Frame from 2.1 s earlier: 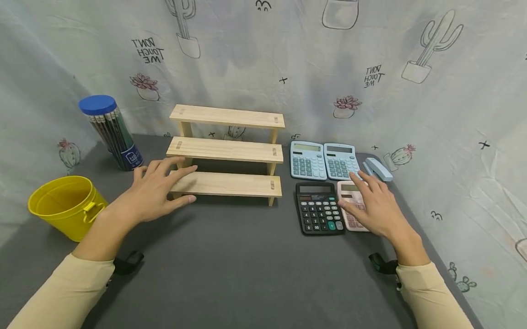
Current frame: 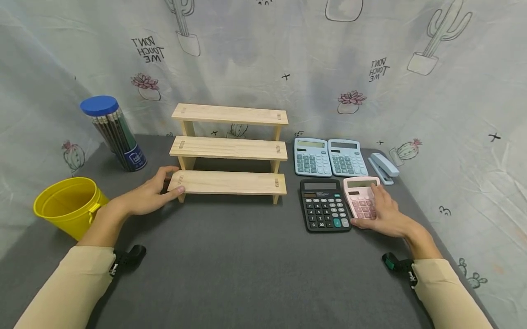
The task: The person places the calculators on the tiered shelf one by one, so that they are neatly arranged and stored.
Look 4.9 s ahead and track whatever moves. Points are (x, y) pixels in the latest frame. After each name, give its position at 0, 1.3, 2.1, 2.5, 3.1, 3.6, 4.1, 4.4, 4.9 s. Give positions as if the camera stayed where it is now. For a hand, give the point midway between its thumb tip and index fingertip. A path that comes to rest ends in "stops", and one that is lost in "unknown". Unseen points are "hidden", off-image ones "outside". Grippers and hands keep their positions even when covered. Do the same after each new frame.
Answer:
pink calculator: (365, 200) (366, 184) (344, 166) (327, 160) (295, 146) (270, 128) (252, 114) (242, 108) (229, 102)
right hand: (362, 203) (370, 185) (347, 170) (330, 162) (298, 147) (273, 132) (253, 117) (241, 111) (227, 103)

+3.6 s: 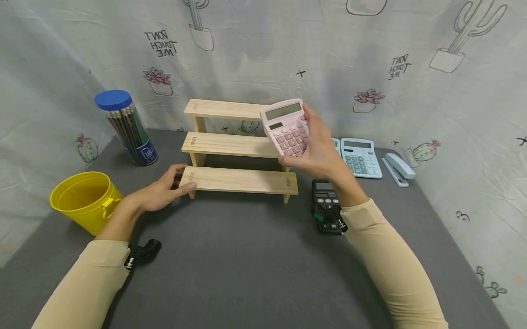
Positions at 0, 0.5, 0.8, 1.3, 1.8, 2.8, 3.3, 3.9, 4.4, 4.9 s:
pink calculator: (287, 129) (268, 114) (256, 107) (243, 100) (239, 101) (227, 103) (220, 101) stops
right hand: (288, 131) (268, 115) (255, 109) (241, 100) (233, 105) (219, 108) (211, 106) (211, 106) (212, 104) (235, 107)

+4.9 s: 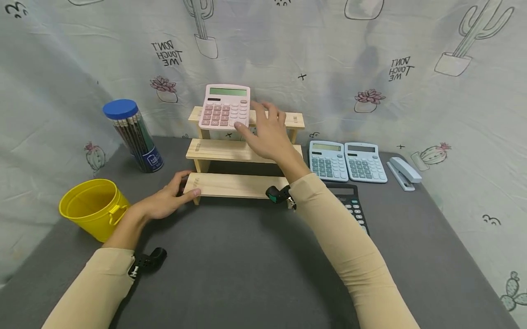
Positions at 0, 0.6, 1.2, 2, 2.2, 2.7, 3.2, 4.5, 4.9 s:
black calculator: (346, 208) (346, 208) (346, 208) (346, 208) (346, 208) (346, 208) (343, 210) (345, 200) (343, 183)
right hand: (241, 112) (268, 141) (295, 167) (323, 192) (327, 196) (332, 202) (327, 206) (339, 199) (338, 183)

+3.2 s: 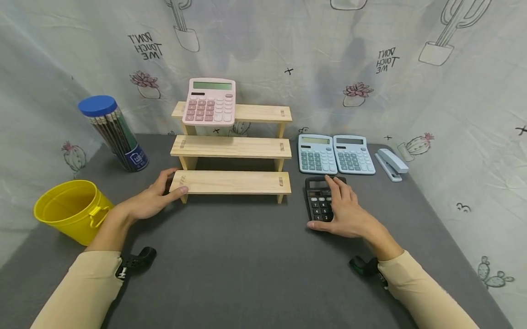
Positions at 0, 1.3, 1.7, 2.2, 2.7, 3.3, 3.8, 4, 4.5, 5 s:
black calculator: (329, 204) (332, 194) (330, 177) (326, 155) (310, 138) (288, 114) (273, 102) (271, 103) (266, 104) (264, 105)
right hand: (316, 200) (328, 193) (326, 177) (323, 151) (306, 134) (284, 112) (265, 99) (262, 98) (254, 99) (251, 99)

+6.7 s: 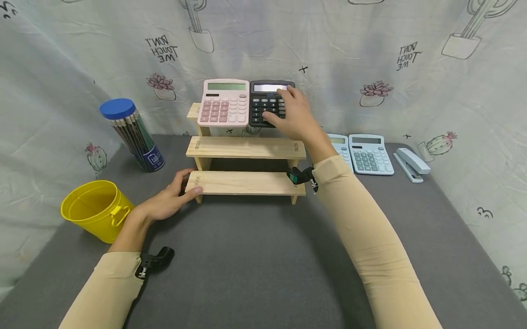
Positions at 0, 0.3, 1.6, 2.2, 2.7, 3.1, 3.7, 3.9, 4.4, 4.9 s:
right hand: (269, 99) (279, 101) (338, 138) (356, 150) (360, 154) (361, 156) (368, 156) (367, 155) (367, 155) (377, 151)

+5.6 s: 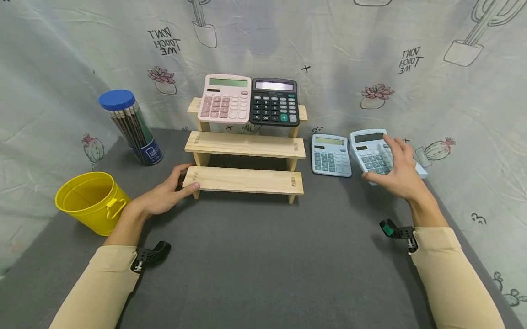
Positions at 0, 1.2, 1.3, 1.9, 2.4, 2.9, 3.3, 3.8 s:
light blue calculator: (375, 155) (320, 157) (313, 159) (279, 163) (256, 162) (246, 155) (240, 152) (231, 146)
right hand: (375, 154) (319, 161) (312, 163) (278, 168) (257, 166) (246, 159) (238, 155) (230, 151)

